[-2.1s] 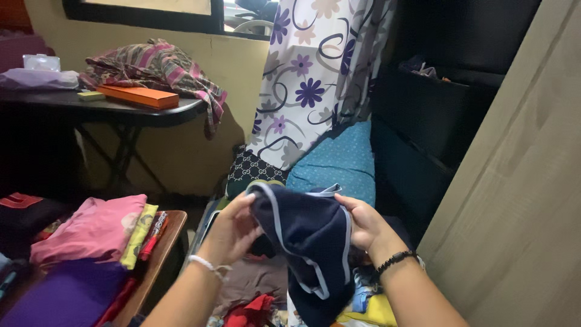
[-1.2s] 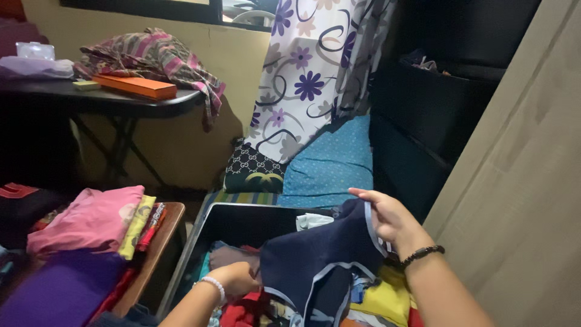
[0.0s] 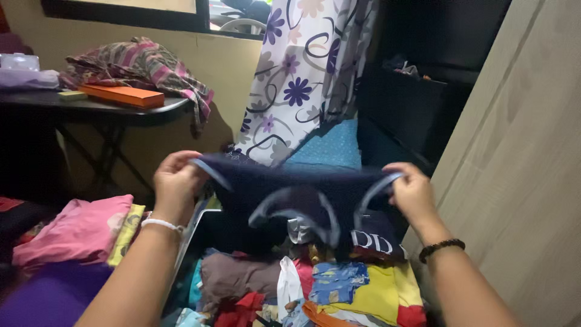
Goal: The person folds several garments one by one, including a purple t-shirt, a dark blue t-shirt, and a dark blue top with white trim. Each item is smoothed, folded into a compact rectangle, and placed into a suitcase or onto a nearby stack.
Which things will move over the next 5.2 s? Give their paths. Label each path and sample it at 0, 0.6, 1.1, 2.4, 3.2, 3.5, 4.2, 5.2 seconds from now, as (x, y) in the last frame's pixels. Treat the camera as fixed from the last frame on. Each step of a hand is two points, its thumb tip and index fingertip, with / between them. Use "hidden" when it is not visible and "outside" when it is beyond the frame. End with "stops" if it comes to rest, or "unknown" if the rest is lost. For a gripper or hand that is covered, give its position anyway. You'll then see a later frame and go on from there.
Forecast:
dark blue top with white trim: (292, 200) (287, 198) (281, 190) (283, 239) (302, 238) (313, 230) (297, 239) (300, 240)
left hand: (204, 162)/(203, 156) (191, 154)/(194, 147) (178, 141)/(180, 134) (210, 167)/(217, 163) (289, 195)/(285, 189) (288, 280)/(295, 262) (228, 254)/(234, 247) (280, 237)/(284, 225)
right hand: (396, 176)/(384, 169) (394, 173)/(383, 162) (397, 164)/(386, 158) (360, 175)/(352, 169) (303, 173)/(299, 169) (320, 160)/(318, 159) (348, 172)/(346, 172) (309, 181)/(307, 183)

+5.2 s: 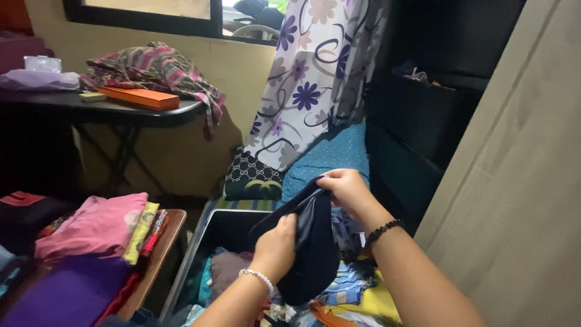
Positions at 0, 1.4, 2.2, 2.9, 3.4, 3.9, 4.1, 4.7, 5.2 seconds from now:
dark blue top with white trim: (309, 238) (328, 244) (293, 250) (333, 251) (302, 232) (342, 234) (352, 248) (378, 309) (382, 314)
left hand: (289, 235)/(293, 223) (294, 213)/(289, 183) (300, 224)/(294, 214) (284, 225)/(276, 219) (287, 174)/(272, 168) (308, 199)/(308, 197) (326, 196)/(328, 199) outside outside
right hand: (319, 180)/(316, 182) (349, 175)/(342, 171) (327, 213)/(327, 204) (353, 191)/(353, 184) (351, 180)/(351, 156) (365, 187)/(352, 191) (383, 197)/(374, 201) outside outside

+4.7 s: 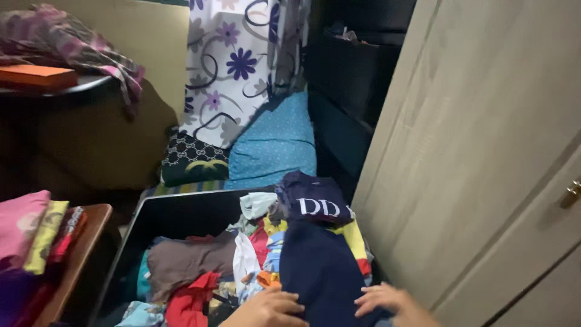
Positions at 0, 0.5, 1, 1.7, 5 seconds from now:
dark blue top with white trim: (320, 274) (327, 278) (322, 258) (316, 267) outside
left hand: (292, 324)/(308, 321) (284, 318)/(299, 299) (287, 238)/(279, 242) (308, 253)/(297, 234) outside
right hand: (369, 322)/(356, 308) (386, 320)/(365, 297) (352, 236)/(361, 240) (313, 250)/(321, 231) unknown

